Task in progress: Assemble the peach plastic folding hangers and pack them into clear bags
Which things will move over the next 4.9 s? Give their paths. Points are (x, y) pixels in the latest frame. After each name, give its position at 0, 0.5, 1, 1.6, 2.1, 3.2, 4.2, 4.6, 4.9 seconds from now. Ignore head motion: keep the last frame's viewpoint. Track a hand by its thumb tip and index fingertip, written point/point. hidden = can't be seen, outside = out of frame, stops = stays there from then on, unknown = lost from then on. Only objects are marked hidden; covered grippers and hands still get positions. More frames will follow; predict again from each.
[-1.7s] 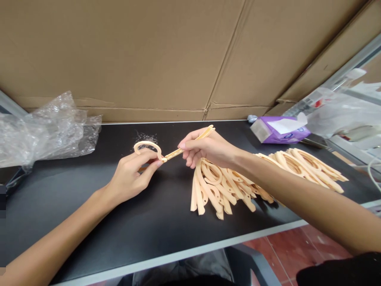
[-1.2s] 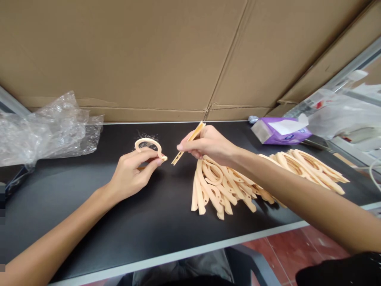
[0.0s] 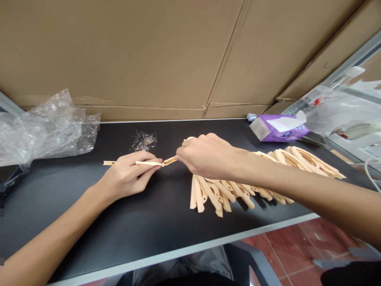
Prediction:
peach folding hanger with hook: (142, 163) (143, 163) (146, 167) (149, 164) (148, 150) (147, 144) (140, 144) stops
peach hanger arm piece: (174, 159) (173, 161) (171, 161) (171, 161) (171, 158) (192, 140) (190, 140) (186, 143) (186, 146)
left hand: (155, 167)/(162, 167) (157, 170)/(163, 170) (158, 168)/(163, 170) (159, 166)/(162, 165) (157, 160)/(160, 158) (142, 150)/(138, 150) (171, 147)/(172, 150) stops
right hand: (183, 155)/(189, 162) (187, 156)/(188, 163) (185, 155)/(187, 162) (185, 157)/(185, 163) (176, 154)/(184, 163) (192, 141)/(193, 140) (186, 145)/(185, 143) (185, 144)/(190, 150) (189, 147)/(193, 152)

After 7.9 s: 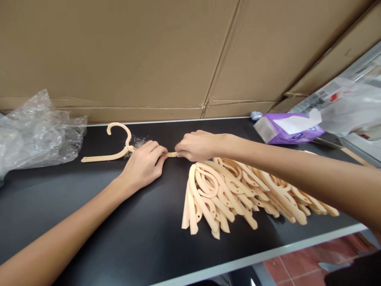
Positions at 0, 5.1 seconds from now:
peach folding hanger with hook: (127, 149) (128, 167)
peach hanger arm piece: (177, 154) (193, 151)

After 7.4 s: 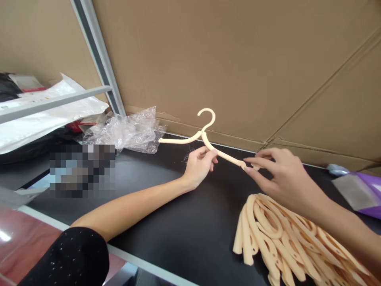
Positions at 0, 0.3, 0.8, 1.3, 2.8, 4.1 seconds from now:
peach folding hanger with hook: (202, 133) (197, 135) (220, 138) (224, 143) (232, 167) (244, 170)
peach hanger arm piece: (253, 168) (254, 162) (236, 171) hidden (258, 180) (256, 177)
left hand: (217, 150)/(216, 159) (215, 147)/(215, 155) (230, 158)/(224, 167) (235, 162)/(231, 166) (229, 162)/(226, 165) (230, 168)/(226, 162)
right hand: (249, 167)/(245, 161) (250, 163)/(248, 156) (233, 173)/(227, 159) (252, 174)/(243, 166) (254, 181)/(247, 162) (252, 181)/(249, 164)

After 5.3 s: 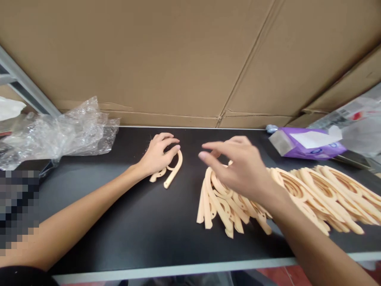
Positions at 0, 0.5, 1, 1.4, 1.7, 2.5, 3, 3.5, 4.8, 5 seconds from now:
peach folding hanger with hook: (173, 167) (178, 173) (188, 184) (188, 184) (186, 173) (169, 173) (146, 162) (140, 163) (137, 169) (137, 169)
pile of folded peach hangers: (283, 195) (283, 195) (283, 195) (283, 195) (280, 193) (253, 193) (220, 181) (210, 176) (213, 177) (213, 177)
black smartphone: (21, 191) (21, 191) (21, 191) (21, 191) (21, 191) (21, 191) (21, 191) (21, 191) (52, 179) (58, 171)
left hand: (179, 147)/(179, 143) (175, 174)/(174, 167) (167, 215)/(169, 194) (202, 218)/(202, 180) (217, 225)/(226, 193) (203, 225)/(206, 186) (173, 202)/(174, 170) (154, 174)/(148, 146) (78, 170)/(51, 144) (66, 178)/(40, 156)
right hand: (202, 153)/(200, 150) (326, 271)/(320, 276) unknown

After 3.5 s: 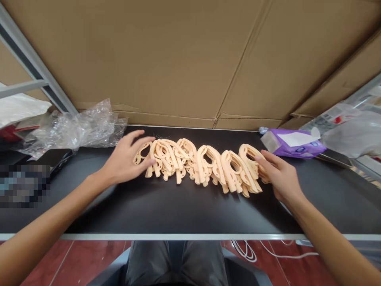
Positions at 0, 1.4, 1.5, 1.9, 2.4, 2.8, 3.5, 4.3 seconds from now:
black smartphone: (39, 171) (73, 162) (76, 157) (31, 165) (25, 168) (68, 148) (27, 204) hidden
left hand: (156, 160)/(152, 139) (94, 156)/(73, 134) (84, 162)/(63, 145) (44, 171)/(12, 162) (43, 154)/(40, 150) (76, 157)/(54, 132) (28, 217)/(19, 206) (92, 150)/(92, 141)
right hand: (254, 157)/(259, 151) (256, 161)/(256, 156) (254, 162)/(256, 156) (255, 162)/(257, 157) (254, 163)/(255, 158) (261, 160)/(263, 153) (259, 162)/(259, 156) (257, 162)/(255, 156)

